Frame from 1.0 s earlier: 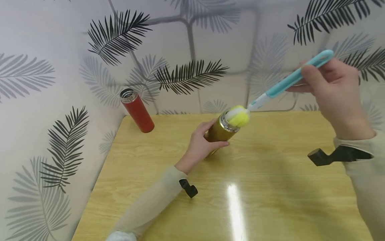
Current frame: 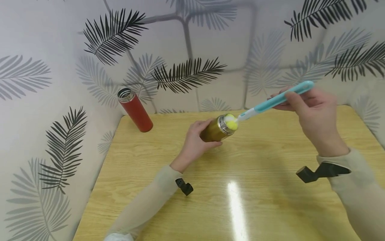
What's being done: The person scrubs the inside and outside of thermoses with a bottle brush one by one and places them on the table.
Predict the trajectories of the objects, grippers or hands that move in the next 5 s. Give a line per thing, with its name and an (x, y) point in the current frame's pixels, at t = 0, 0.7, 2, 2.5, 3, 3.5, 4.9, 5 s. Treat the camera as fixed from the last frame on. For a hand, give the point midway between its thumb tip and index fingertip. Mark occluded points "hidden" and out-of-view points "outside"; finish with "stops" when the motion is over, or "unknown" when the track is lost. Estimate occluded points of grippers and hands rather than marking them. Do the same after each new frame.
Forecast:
gold thermos: (215, 130) (220, 130) (222, 129) (225, 130) (221, 129) (224, 132) (217, 130) (217, 130)
yellow sponge bottle brush with blue handle: (251, 112) (242, 121) (248, 119) (242, 124) (249, 119) (242, 125) (263, 109) (264, 109)
right hand: (277, 96) (266, 105) (276, 104) (263, 110) (274, 104) (259, 113) (293, 88) (294, 88)

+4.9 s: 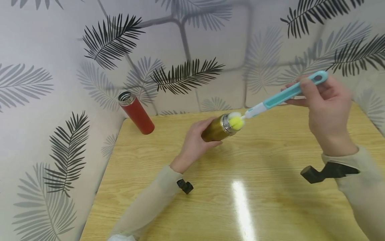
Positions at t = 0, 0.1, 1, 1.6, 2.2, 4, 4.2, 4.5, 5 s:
gold thermos: (217, 130) (216, 130) (205, 129) (213, 128) (215, 127) (211, 118) (212, 119) (212, 121) (218, 130)
yellow sponge bottle brush with blue handle: (261, 108) (262, 107) (299, 92) (274, 88) (276, 89) (285, 102) (284, 101) (284, 99) (291, 96)
left hand: (219, 129) (218, 129) (208, 129) (212, 128) (215, 128) (210, 120) (212, 120) (213, 122) (219, 128)
right hand: (290, 86) (291, 86) (343, 68) (313, 70) (313, 72) (324, 78) (326, 75) (326, 74) unknown

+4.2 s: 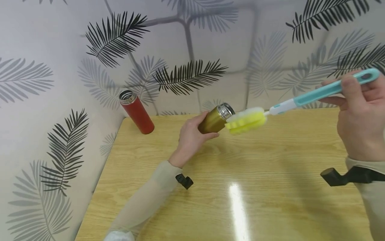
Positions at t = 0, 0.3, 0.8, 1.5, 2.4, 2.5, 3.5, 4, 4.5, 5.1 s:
gold thermos: (214, 120) (214, 122) (219, 132) (215, 135) (220, 136) (221, 136) (222, 135) (224, 135) (221, 132) (210, 122)
yellow sponge bottle brush with blue handle: (288, 105) (288, 103) (295, 100) (304, 96) (293, 97) (286, 104) (276, 119) (273, 121) (268, 129) (265, 151)
left hand: (213, 122) (215, 124) (221, 130) (215, 126) (213, 122) (214, 121) (215, 123) (217, 125) (213, 122) (204, 115)

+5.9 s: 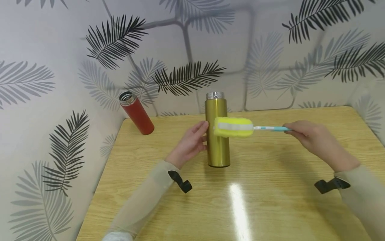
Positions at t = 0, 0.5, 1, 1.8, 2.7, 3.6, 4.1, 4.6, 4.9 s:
gold thermos: (218, 131) (221, 136) (222, 133) (212, 121) (217, 127) (219, 131) (214, 125) (208, 118) (208, 118)
yellow sponge bottle brush with blue handle: (270, 128) (275, 112) (269, 119) (266, 144) (270, 133) (272, 119) (264, 134) (263, 142) (265, 143)
left hand: (210, 123) (217, 128) (215, 123) (205, 116) (211, 118) (214, 125) (208, 120) (203, 116) (204, 116)
right hand: (279, 131) (284, 120) (276, 127) (274, 145) (278, 134) (280, 125) (273, 135) (273, 142) (274, 142)

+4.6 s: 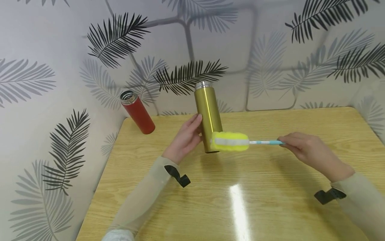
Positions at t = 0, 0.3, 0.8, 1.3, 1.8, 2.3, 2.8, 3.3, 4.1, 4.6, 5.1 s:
gold thermos: (209, 118) (210, 118) (217, 126) (222, 133) (221, 127) (216, 119) (213, 115) (217, 123) (219, 130) (215, 123) (211, 117)
yellow sponge bottle brush with blue handle: (265, 143) (267, 143) (272, 131) (278, 118) (274, 123) (270, 135) (270, 143) (272, 132) (279, 115) (269, 127) (265, 144)
left hand: (204, 115) (205, 116) (214, 122) (219, 128) (216, 125) (209, 120) (205, 117) (213, 122) (217, 126) (211, 120) (205, 116)
right hand: (275, 142) (276, 142) (280, 133) (287, 123) (282, 128) (278, 136) (278, 141) (281, 133) (288, 121) (278, 131) (275, 141)

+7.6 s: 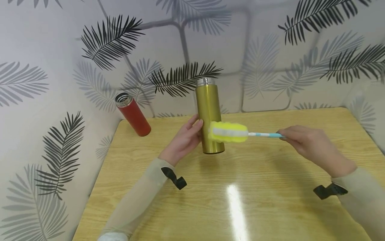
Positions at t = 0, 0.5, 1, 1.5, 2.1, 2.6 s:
gold thermos: (210, 116) (210, 115) (212, 119) (214, 124) (216, 125) (214, 121)
yellow sponge bottle brush with blue handle: (265, 135) (267, 142) (270, 131) (272, 121) (278, 109) (270, 119)
left hand: (205, 118) (203, 118) (207, 122) (214, 125) (213, 126) (210, 122)
right hand: (274, 136) (277, 139) (279, 131) (282, 123) (287, 115) (278, 125)

